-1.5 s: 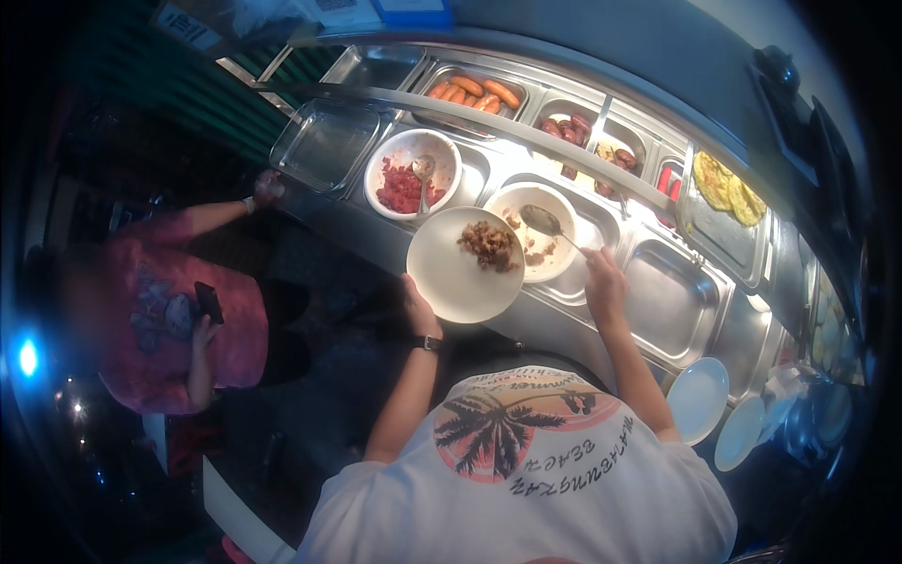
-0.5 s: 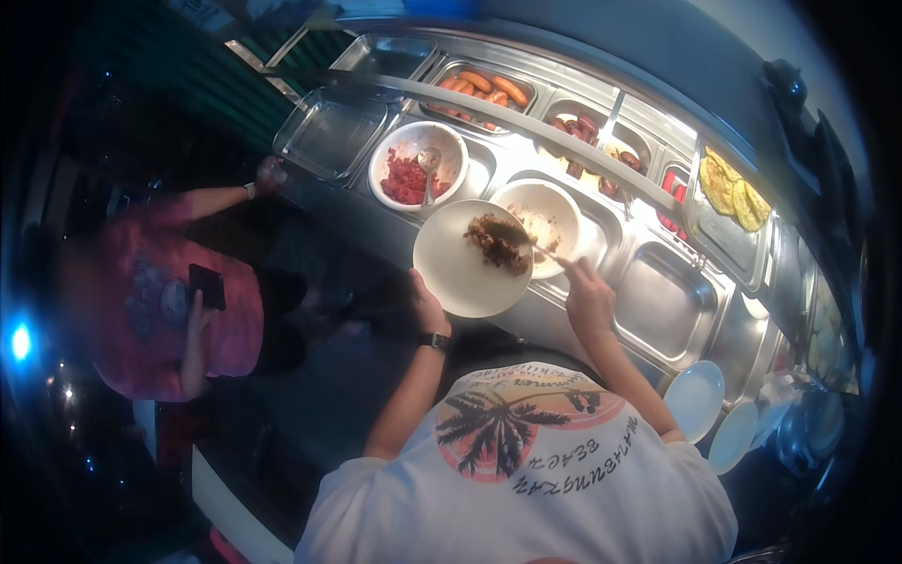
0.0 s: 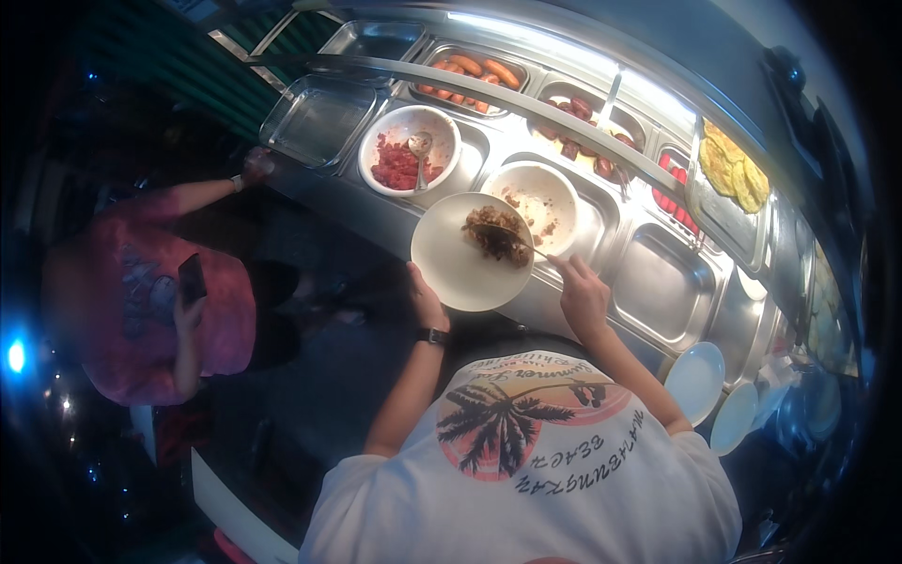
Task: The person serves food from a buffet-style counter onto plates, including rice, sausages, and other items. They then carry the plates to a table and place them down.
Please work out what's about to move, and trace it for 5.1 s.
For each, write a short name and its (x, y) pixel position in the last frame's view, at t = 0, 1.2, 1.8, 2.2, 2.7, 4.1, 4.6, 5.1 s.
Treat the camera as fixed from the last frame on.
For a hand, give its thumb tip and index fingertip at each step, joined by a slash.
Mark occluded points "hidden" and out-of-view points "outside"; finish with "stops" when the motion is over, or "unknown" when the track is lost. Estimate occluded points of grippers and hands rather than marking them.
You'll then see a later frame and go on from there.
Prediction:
cream round plate: (472, 252) (469, 260) (502, 257) (552, 260) (567, 290) (611, 338) (605, 340) (710, 344)
metal tongs: hidden hidden (696, 229) (671, 279) (661, 287) hidden hidden hidden
red hot dog sausage: hidden hidden hidden (653, 236) (565, 299) (616, 345) (613, 350) (717, 356)
dark-handled metal spatula: hidden hidden hidden hidden hidden hidden (844, 379) (825, 381)
left hand: (409, 265)/(427, 256) (395, 262)/(414, 256) (428, 247)/(452, 246) (493, 237)/(511, 242) (516, 275)/(527, 273) (570, 357)/(576, 352) (567, 378)/(566, 364) (674, 379)/(675, 363)
right hand: (572, 274)/(556, 257) (708, 226)/(715, 216) (695, 237)/(699, 230) (678, 310)/(683, 287) (665, 324)/(668, 301) (793, 277)/(797, 271) (831, 411)/(834, 399) (824, 401)/(829, 385)

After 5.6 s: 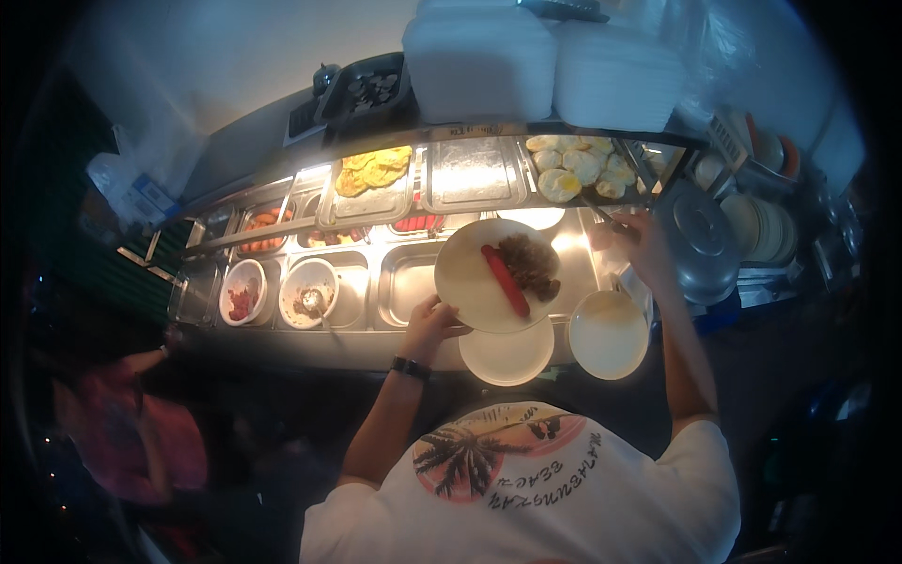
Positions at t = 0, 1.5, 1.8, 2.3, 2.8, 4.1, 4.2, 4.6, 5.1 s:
cream round plate: (498, 275) (398, 350) (393, 337) stops
cream round plate: (506, 343) (506, 343) (506, 343) (502, 339) (505, 332) (499, 297) (493, 299) (471, 321) (425, 339)
red hot dog sausage: (505, 281) (404, 352) (399, 346) stops
dark-handled metal spatula: (598, 213) (578, 198) (587, 202) (582, 212) (524, 324) (615, 220) (629, 236) (630, 340) (647, 211)
fried egg with yellow yolk: (560, 185) (375, 356) stops
white fried egg: hidden (543, 157) (545, 161) (532, 171) (485, 318) (473, 283) (467, 286) (439, 316) (394, 344)
white fried egg: hidden hidden hidden hidden (576, 168) (570, 175) (580, 186) (598, 317) (582, 321)
left hand: (453, 306)/(462, 298) (388, 390)/(389, 382) (404, 391)/(413, 392) (476, 372)/(480, 374) (479, 373)/(483, 364) (459, 338)/(466, 329) (453, 341)/(462, 332) (430, 368)/(438, 358) (409, 399)/(412, 386)
right hand: (616, 239)/(620, 216) (585, 213)/(587, 201) (598, 216)/(598, 203) (593, 229)/(591, 213) (552, 335)/(543, 324) (628, 242)/(628, 222) (644, 265)/(645, 245) (648, 357)/(645, 343) (659, 222)/(656, 207)

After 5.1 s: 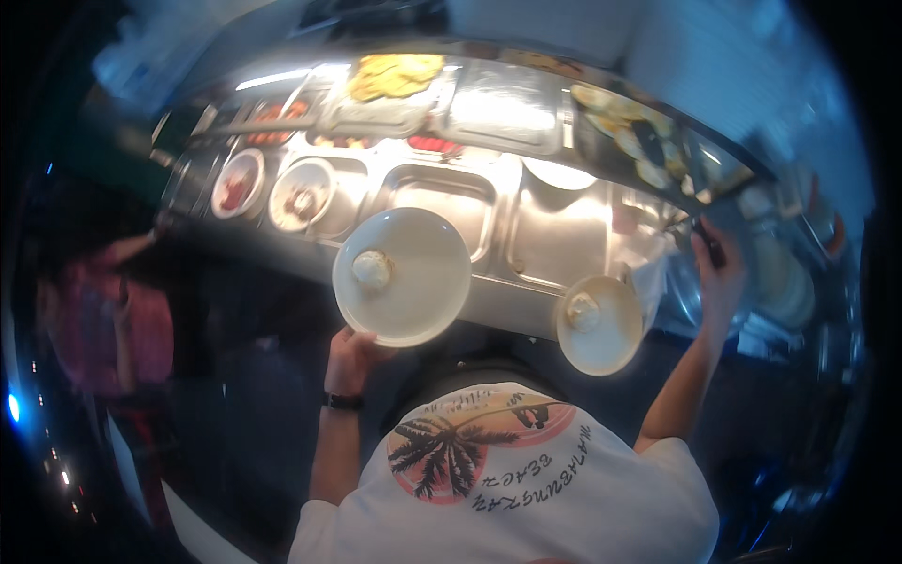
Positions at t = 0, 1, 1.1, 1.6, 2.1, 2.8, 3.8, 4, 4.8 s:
cream round plate: (402, 276) (222, 243) (225, 240) (231, 240) (204, 243) (193, 216) (202, 216) (198, 234) (199, 210)
metal serving spoon: (245, 188) (237, 182) (244, 182) (254, 158) (243, 192) (231, 178) (236, 165) (258, 165) (220, 181)
white fried egg: (372, 269) (227, 249) (228, 246) (234, 246) (208, 254) (200, 230) (207, 230) (201, 249) (206, 223)
left hand: (372, 333)/(380, 318) (235, 283)/(241, 279) (238, 280)/(243, 276) (236, 277)/(241, 270) (212, 284)/(217, 277) (205, 255)/(207, 248) (210, 258)/(213, 250) (205, 277)/(207, 269) (209, 249)/(211, 241)
right hand: (703, 240)/(705, 224) (251, 196)/(254, 188) (256, 196)/(259, 183) (271, 156)/(270, 157) (256, 192)/(261, 192) (249, 181)/(252, 177) (256, 170)/(256, 166) (273, 173)/(276, 171) (240, 186)/(242, 181)

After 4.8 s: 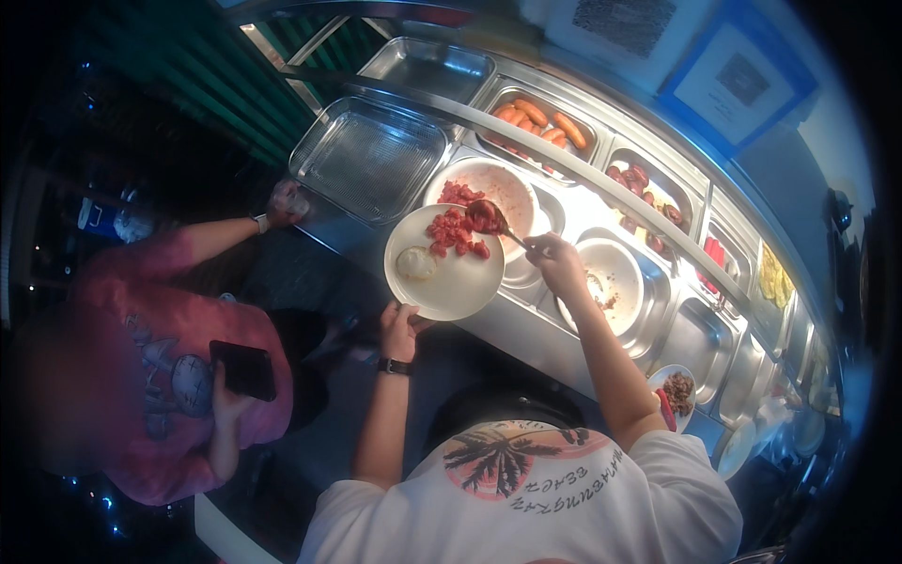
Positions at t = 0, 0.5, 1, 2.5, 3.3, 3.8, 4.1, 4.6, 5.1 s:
cream round plate: (444, 262) (453, 260) (437, 267) (437, 259) (446, 274) (462, 313) (542, 362) (610, 381) (612, 379)
metal serving spoon: (507, 233) (514, 235) (520, 207) (494, 243) (503, 241) (504, 220) (497, 235) (497, 235) hidden
white fried egg: (414, 264) (425, 263) (410, 272) (410, 266) (418, 279) (434, 309) (520, 350) (593, 379) (595, 380)
left hand: (414, 308)/(414, 292) (426, 308)/(426, 294) (416, 315)/(414, 300) (419, 309)/(417, 298) (418, 323)/(419, 309) (419, 354)/(420, 339) (487, 384)/(492, 369) (544, 393)/(550, 386) (620, 473)/(622, 465)
right hand: (532, 252)/(530, 239) (537, 261)/(535, 251) (535, 227)/(535, 214) (521, 262)/(515, 250) (534, 269)/(527, 255) (513, 226)/(513, 216) (609, 315)/(616, 292) (619, 526)/(608, 520) (712, 520)/(708, 521)

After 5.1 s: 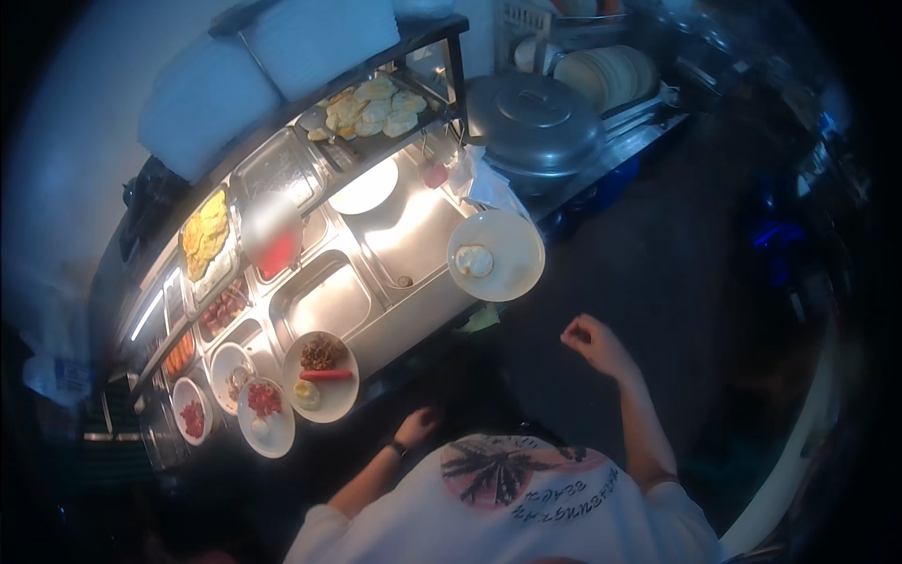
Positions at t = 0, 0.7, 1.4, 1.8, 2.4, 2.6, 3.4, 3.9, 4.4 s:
cream round plate: (496, 255) (498, 266) (420, 339) (382, 355) (393, 321) stops
white fried egg: (474, 261) (478, 263) (406, 343) (376, 358) (380, 342) stops
large domed metal pot lid: (530, 124) (535, 94) (520, 119) (488, 109) (494, 91) stops
small cream rice-molding cup: hidden hidden hidden hidden (518, 132) (513, 143) (509, 131) (548, 154) (551, 144)
left hand: (437, 422)/(439, 412) (486, 313)/(494, 314) (439, 375)/(435, 374) (403, 382)/(404, 387) (508, 142)/(502, 133) (507, 153)/(498, 148) (529, 135)/(519, 137) (547, 136)/(547, 149) (544, 135)/(548, 138)
right hand: (566, 340)/(572, 341) (581, 109)/(590, 109) (501, 86)/(498, 87) (479, 90)/(474, 91) (551, 129)/(544, 124) (545, 117)/(535, 112) (542, 146)/(536, 149) (573, 114)/(568, 115) (575, 145)/(565, 138)

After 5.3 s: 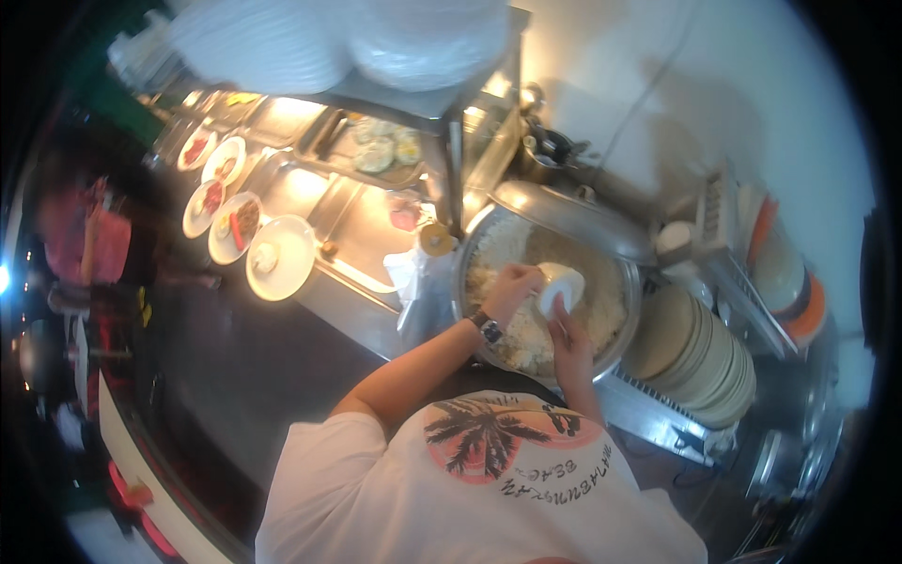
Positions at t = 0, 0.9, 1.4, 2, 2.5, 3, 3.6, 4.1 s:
white fried egg: (265, 257) (265, 257) (265, 257) (267, 251) (279, 240) (288, 237) (280, 233) (280, 233)
small cream rice-molding cup: (552, 279) (336, 273) (283, 268) (235, 317) (235, 281) (250, 292) (236, 281) (518, 277)
white plastic rice paddle: (561, 296) (601, 298) (590, 294) (582, 281) (590, 279) (603, 289) hidden hidden
molded mound of white rice: hidden (344, 272) (285, 268) (282, 273) (281, 268) (279, 268) (267, 262) (267, 262)
left hand: (541, 278)/(537, 294) (310, 272)/(306, 280) (302, 279)/(300, 277) (260, 295)/(250, 307) (260, 285)/(247, 286) (264, 287)/(255, 292) (228, 301)/(241, 304) (517, 302)/(518, 299)
right hand: (555, 324)/(562, 298) (609, 299)/(600, 312) (593, 307)/(600, 299) (581, 300)/(595, 286) (586, 295)/(602, 284) (596, 310)/(615, 293) (560, 248)/(561, 235) (544, 273)/(539, 266)

